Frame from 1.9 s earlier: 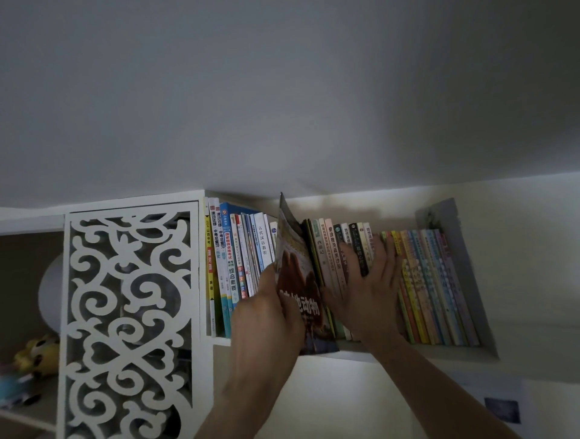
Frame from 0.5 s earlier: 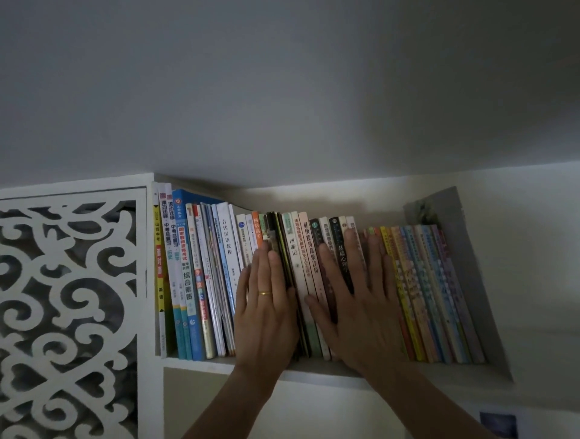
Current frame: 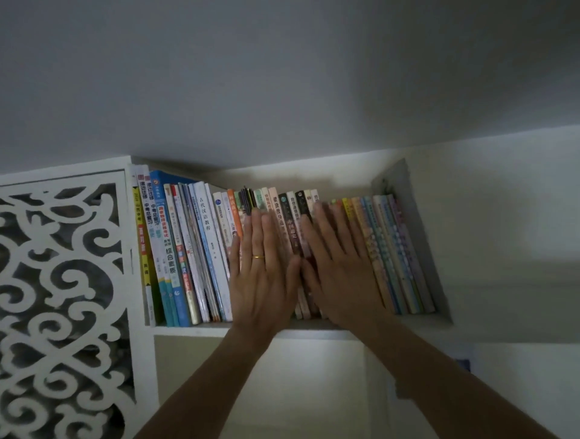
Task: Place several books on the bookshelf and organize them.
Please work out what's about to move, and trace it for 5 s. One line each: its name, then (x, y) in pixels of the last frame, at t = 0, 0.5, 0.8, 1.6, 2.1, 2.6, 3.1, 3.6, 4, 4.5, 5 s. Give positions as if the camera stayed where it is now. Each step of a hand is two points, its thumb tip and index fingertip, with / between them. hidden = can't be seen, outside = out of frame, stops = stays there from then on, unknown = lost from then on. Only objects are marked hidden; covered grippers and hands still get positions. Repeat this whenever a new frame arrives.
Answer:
magazine with bird cover: (417, 240) (426, 225) (366, 238) (159, 324) (98, 304) (125, 295) (131, 288) (162, 255) (181, 246) (181, 225) (185, 211)
left hand: (293, 254)/(265, 218) (454, 242)/(425, 227) (318, 253)/(320, 244) (105, 325)/(109, 312) (78, 344)/(68, 315) (113, 326)/(103, 303) (121, 328)/(102, 289) (138, 264)/(142, 251) (182, 270)/(173, 255) (197, 260)/(173, 225) (214, 278)/(201, 246)
right hand: (303, 255)/(311, 216) (432, 275)/(440, 268) (340, 310)/(325, 279) (222, 284)/(203, 290) (200, 256)/(233, 209) (190, 254)/(227, 196) (205, 252)/(236, 199) (199, 252)/(239, 200) (202, 252)/(238, 200) (218, 253)/(241, 205) (158, 210)/(185, 181)

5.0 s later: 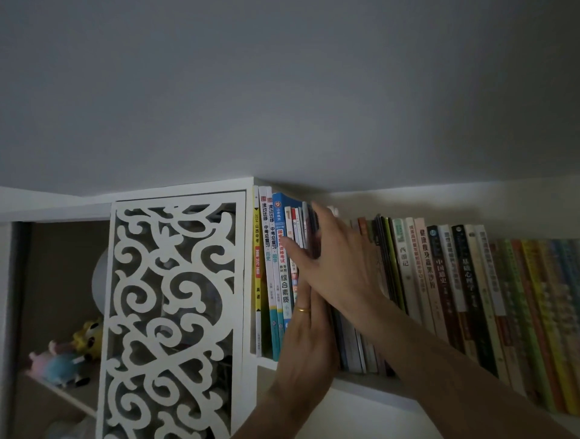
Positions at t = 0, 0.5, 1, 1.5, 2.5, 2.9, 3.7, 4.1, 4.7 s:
magazine with bird cover: (308, 240) (306, 235) (305, 235) (308, 241) (319, 288) hidden hidden hidden hidden
left hand: (331, 318)/(318, 279) (332, 307)/(316, 268) (333, 308)/(310, 271) (339, 318)/(314, 270) (524, 353)/(518, 300) outside outside outside outside
right hand: (284, 236)/(308, 206) (299, 229)/(311, 221) (300, 233)/(311, 244) (306, 242)/(315, 254) (534, 342)/(564, 288) outside outside outside outside

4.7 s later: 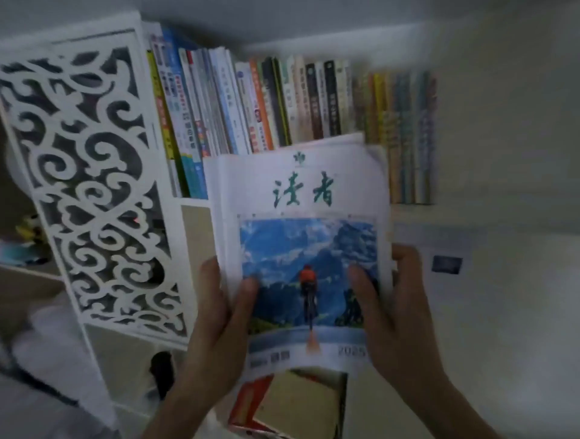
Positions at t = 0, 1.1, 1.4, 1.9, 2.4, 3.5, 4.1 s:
Reader magazines with blue cyclist cover: (304, 262) (543, 90) (384, 62) (78, 105) (69, 98) (53, 87) (102, 56)
left hand: (251, 280)/(248, 267) (434, 145)/(417, 129) (330, 165)/(316, 159) (123, 194)/(126, 194) (166, 202)/(147, 182) (160, 182)/(172, 199) (172, 148)/(167, 159)
right hand: (353, 272)/(369, 266) (501, 156)/(498, 146) (387, 152)/(384, 133) (209, 124)/(241, 69) (224, 126)/(249, 69) (236, 130)/(222, 108) (220, 124)/(225, 43)

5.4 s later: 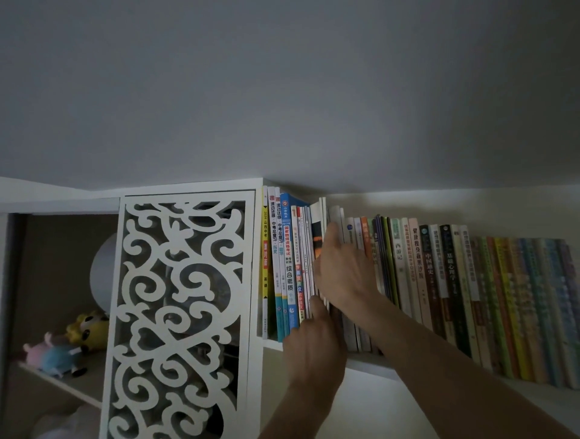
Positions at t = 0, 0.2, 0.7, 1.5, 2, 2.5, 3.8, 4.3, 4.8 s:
Reader magazines with blue cyclist cover: (322, 253) (317, 244) (319, 253) (319, 264) (321, 266) (314, 243) hidden hidden hidden
left hand: (337, 307)/(324, 296) (333, 326)/(320, 314) (333, 378)/(320, 349) (329, 319)/(321, 308) (327, 320)/(321, 314) (325, 303)/(313, 267) outside outside outside
right hand: (317, 251)/(328, 226) (305, 264)/(317, 239) (322, 262)/(320, 275) (308, 263)/(324, 281) (315, 272)/(338, 290) (315, 262)/(318, 230) outside outside outside

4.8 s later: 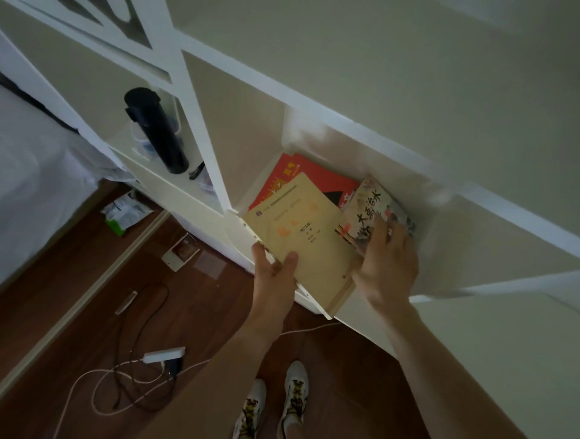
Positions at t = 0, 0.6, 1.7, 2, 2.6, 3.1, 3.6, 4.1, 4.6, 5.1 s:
picture books with beige and gray cover: (373, 217) (339, 226) (429, 374) outside outside outside hidden hidden hidden hidden
picture books with yellow monk cover: (346, 199) (346, 199) (346, 199) (346, 199) (346, 199) (346, 199) (346, 199) (346, 199) (349, 220) (393, 222)
pale yellow textbook: (302, 240) (298, 207) (321, 233) (321, 233) (321, 233) (321, 233) (321, 233) (324, 225) (289, 202) (290, 209)
left hand: (292, 252)/(280, 238) (296, 226)/(307, 234) (368, 346)/(358, 287) outside outside outside (346, 371)/(331, 340) (300, 266)/(289, 258) (251, 212)/(248, 202) (268, 236)/(246, 215)
right hand: (360, 261)/(378, 225) (310, 245)/(327, 239) (432, 376)/(445, 376) outside outside outside (401, 396)/(400, 367) (308, 244)/(338, 235) (354, 277)/(367, 235) (372, 250)/(395, 229)

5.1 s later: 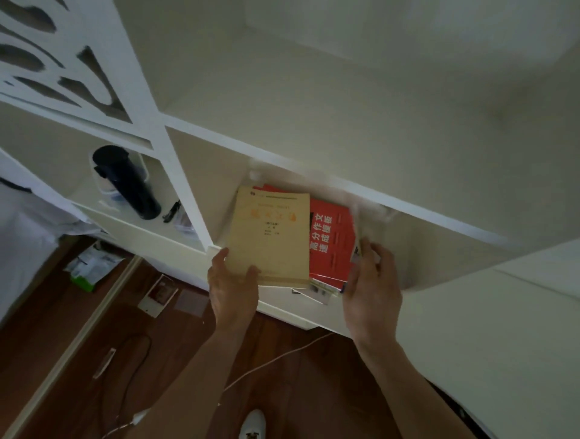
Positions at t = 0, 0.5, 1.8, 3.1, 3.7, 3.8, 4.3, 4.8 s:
picture books with yellow monk cover: (362, 244) (388, 369) hidden hidden hidden hidden hidden hidden
pale yellow textbook: (270, 237) (288, 250) (288, 250) (316, 221) (300, 221) (299, 214) (286, 242) outside
red composition books: (326, 240) (326, 240) (326, 240) (326, 240) (256, 220) (254, 213) (274, 262) (335, 437)
left hand: (254, 266)/(230, 250) (349, 346)/(349, 325) (381, 349)/(370, 326) (254, 254)/(251, 262) (262, 247)/(275, 251) (260, 248)/(273, 252) (285, 246)/(262, 238) outside/(313, 419)
right hand: (349, 263)/(364, 241) (393, 380)/(400, 337) (412, 382)/(395, 357) (340, 198)/(351, 205) (307, 272)/(318, 232) (313, 259)/(323, 231) (322, 228)/(330, 214) outside/(452, 399)

